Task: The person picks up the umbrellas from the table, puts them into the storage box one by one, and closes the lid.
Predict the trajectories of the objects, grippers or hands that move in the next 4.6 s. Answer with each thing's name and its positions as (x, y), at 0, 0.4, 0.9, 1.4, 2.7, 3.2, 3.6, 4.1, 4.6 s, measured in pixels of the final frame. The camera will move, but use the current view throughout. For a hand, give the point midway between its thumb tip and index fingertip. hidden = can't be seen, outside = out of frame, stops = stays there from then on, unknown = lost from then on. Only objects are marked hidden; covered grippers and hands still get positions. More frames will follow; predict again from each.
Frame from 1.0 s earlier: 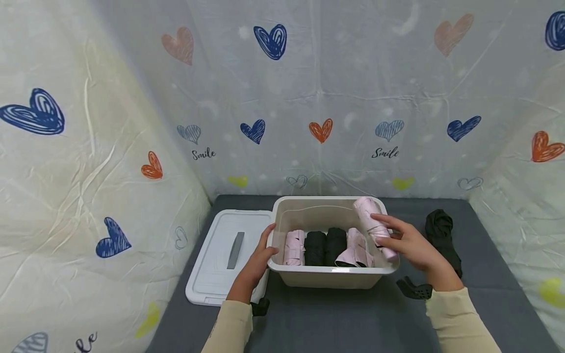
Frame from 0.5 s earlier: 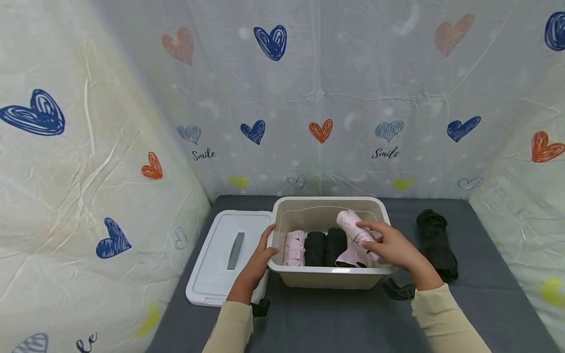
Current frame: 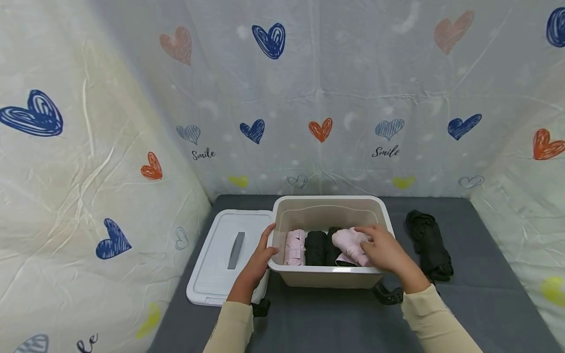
right hand: (339, 233) (337, 235) (347, 230) (373, 222) (397, 231) (398, 233) (399, 237) (403, 239) (404, 238)

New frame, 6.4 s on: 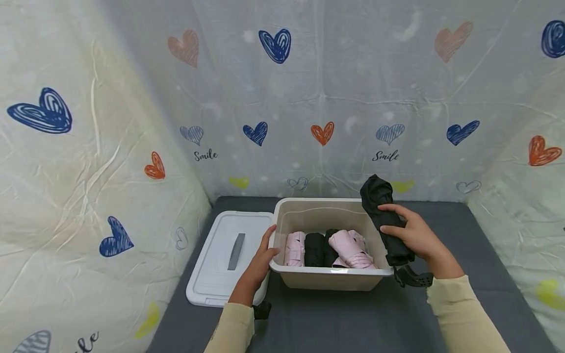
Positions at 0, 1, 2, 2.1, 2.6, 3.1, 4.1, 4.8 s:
black folded umbrella: (388, 220) (341, 227) (326, 242) (321, 248) stops
left hand: (261, 234) (261, 234) (261, 234) (260, 234) (261, 233) (261, 231) (232, 238) (225, 240)
right hand: (360, 215) (316, 224) (306, 231) (307, 229) (313, 230) (326, 235) (350, 257) (358, 270)

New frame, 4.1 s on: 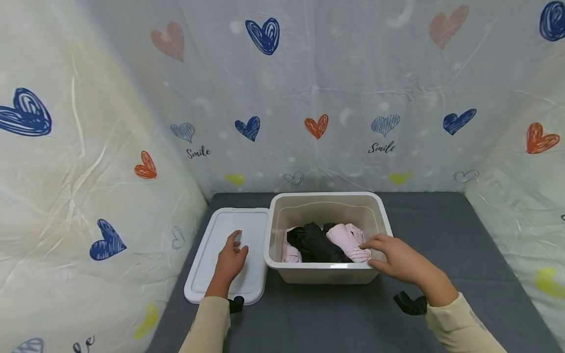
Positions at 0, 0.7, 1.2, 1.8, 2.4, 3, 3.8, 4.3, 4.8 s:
white box lid with gray handle: (230, 251) (231, 251) (231, 252) (225, 252) (216, 238) (230, 217) (279, 226) (306, 228) (324, 229)
left hand: (227, 236) (221, 238) (220, 243) (214, 247) (204, 232) (214, 210) (261, 215) (288, 219) (303, 220)
right hand: (346, 253) (354, 265) (354, 267) (357, 267) (357, 267) (357, 267) (367, 264) (368, 261) (371, 256)

